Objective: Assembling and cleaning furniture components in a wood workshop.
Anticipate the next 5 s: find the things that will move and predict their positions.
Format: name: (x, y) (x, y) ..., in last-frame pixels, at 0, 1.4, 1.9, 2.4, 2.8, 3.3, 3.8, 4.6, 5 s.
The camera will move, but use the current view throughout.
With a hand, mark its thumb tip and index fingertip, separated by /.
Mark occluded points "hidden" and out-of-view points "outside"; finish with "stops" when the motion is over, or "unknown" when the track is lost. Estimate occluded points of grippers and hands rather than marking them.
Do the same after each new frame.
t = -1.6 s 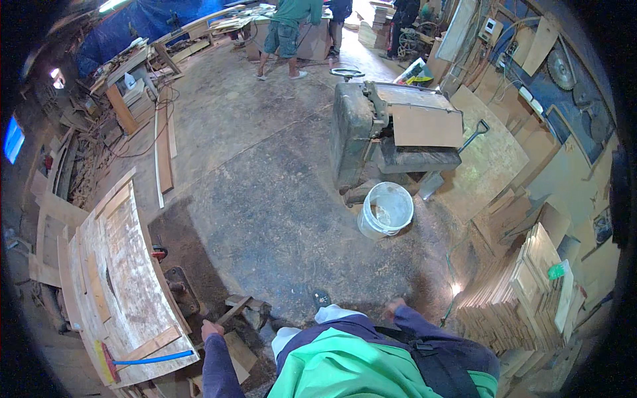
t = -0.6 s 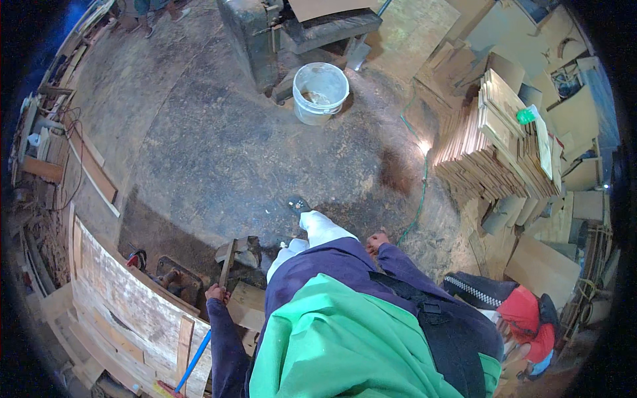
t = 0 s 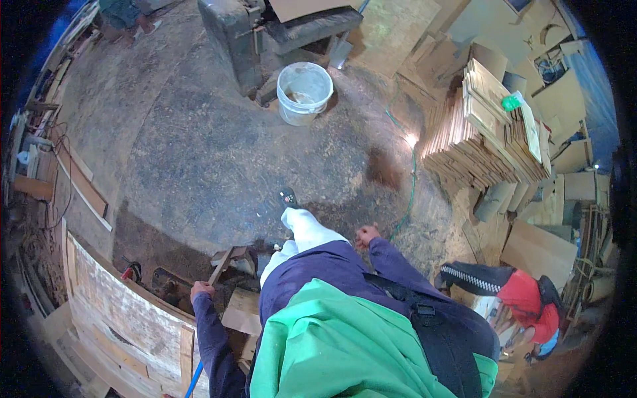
metal dustpan with long wooden handle: (230, 259) (233, 261) (233, 264) (228, 265) (230, 261) (222, 262) (207, 277) (184, 285) (184, 285)
left hand: (209, 292)/(207, 289) (205, 291)/(204, 292) (209, 293)/(208, 292) (205, 295)/(204, 297) (202, 290)/(202, 293) (205, 290)/(204, 291) (204, 284)/(204, 287) (123, 278)/(129, 278) (66, 339)/(62, 323)
right hand: (354, 231)/(354, 232) (343, 231)/(342, 233) (347, 232)/(347, 235) (340, 233)/(340, 235) (342, 227)/(342, 230) (344, 230)/(343, 233) (344, 216)/(344, 217) (202, 198)/(204, 201) (189, 354)/(193, 370)

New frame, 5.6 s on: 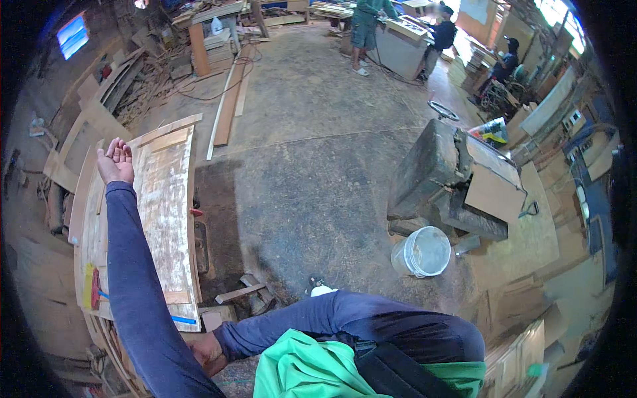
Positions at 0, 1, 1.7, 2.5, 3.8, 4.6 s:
metal dustpan with long wooden handle: (253, 292) hidden hidden hidden (227, 265) (223, 157)
left hand: (104, 147)/(120, 136) (239, 81)/(253, 81) (270, 58)/(280, 60) (258, 47)/(262, 48) (222, 299)/(222, 311) (220, 193)/(217, 195)
right hand: (185, 371)/(171, 376) (267, 275)/(251, 266) (267, 131)/(247, 128) (266, 92)/(264, 96) (298, 127)/(298, 127) (282, 147)/(284, 148)

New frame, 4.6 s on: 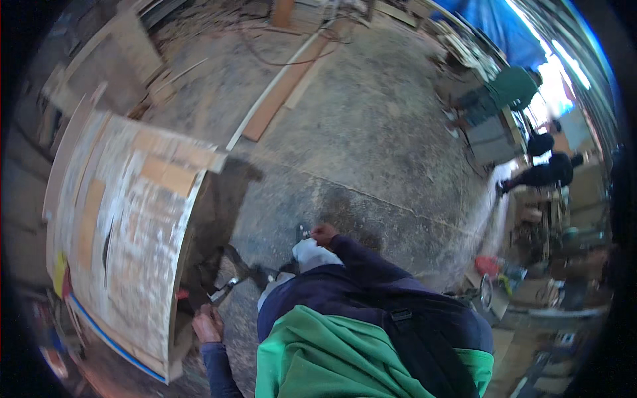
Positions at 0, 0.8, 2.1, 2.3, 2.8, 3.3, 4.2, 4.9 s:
metal dustpan with long wooden handle: (227, 281) (344, 188) (224, 375) outside outside (114, 397) (140, 363) hidden
left hand: (212, 311)/(209, 310) (337, 209)/(335, 195) (217, 396)/(213, 396) outside unknown
right hand: (311, 236)/(312, 236) (310, 205)/(311, 198) (323, 319)/(324, 322) (342, 317)/(343, 319) (276, 337)/(278, 338) (307, 328)/(308, 328) (287, 355)/(287, 357) (287, 386)/(287, 385)

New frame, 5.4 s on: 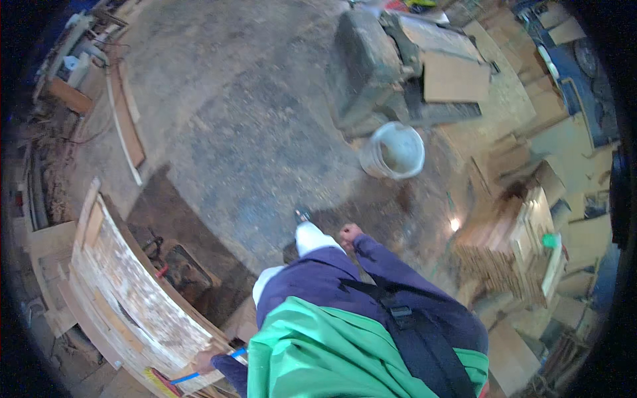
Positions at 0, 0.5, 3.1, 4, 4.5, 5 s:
left hand: (193, 357)/(191, 356) (220, 231)/(214, 227) (123, 56)/(123, 60) (117, 21)/(117, 20) (124, 12)/(124, 13) outside
right hand: (337, 236)/(338, 238) (327, 188)/(325, 190) (157, 5)/(159, 5) outside outside outside

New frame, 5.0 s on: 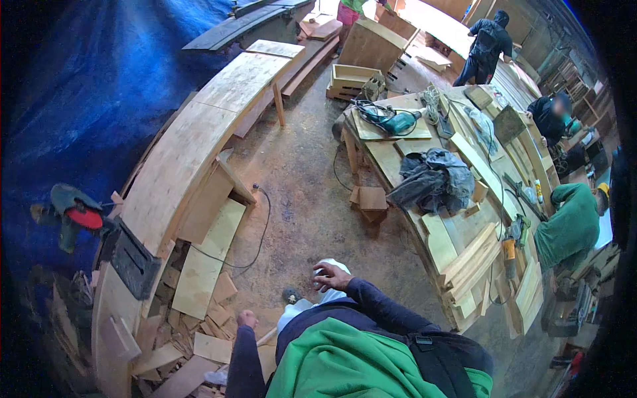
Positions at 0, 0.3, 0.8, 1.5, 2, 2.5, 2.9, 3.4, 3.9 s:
left hand: (252, 315)/(255, 316) (236, 271)/(238, 272) (255, 142)/(257, 142) (275, 72)/(277, 72) (271, 65)/(271, 65) (271, 61)/(270, 59) (278, 65)/(275, 61) (276, 65)/(271, 63) (270, 74)/(267, 75)
right hand: (316, 279)/(314, 270) (306, 224)/(304, 223) (308, 133)/(309, 134) (322, 93)/(323, 96) (331, 94)/(330, 96) (342, 104)/(344, 109) (342, 111)/(344, 115) (347, 80)/(347, 83) (363, 97)/(365, 99)

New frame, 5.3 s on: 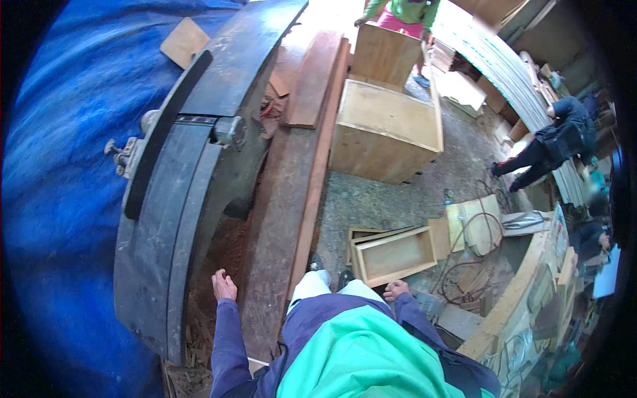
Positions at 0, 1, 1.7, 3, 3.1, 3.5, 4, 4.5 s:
left hand: (228, 279)/(223, 272) (182, 268)/(172, 268) (182, 277)/(171, 275) (267, 292)/(265, 294) (274, 301)/(272, 301) (263, 359)/(261, 357) (253, 351)/(252, 349) (258, 349)/(255, 346)
right hand: (389, 285)/(388, 285) (378, 311)/(377, 312) (382, 311)/(381, 313) (402, 289)/(402, 290) (401, 291)/(401, 292) (398, 295)/(396, 296) (394, 296)/(392, 297) (396, 302)/(395, 302)

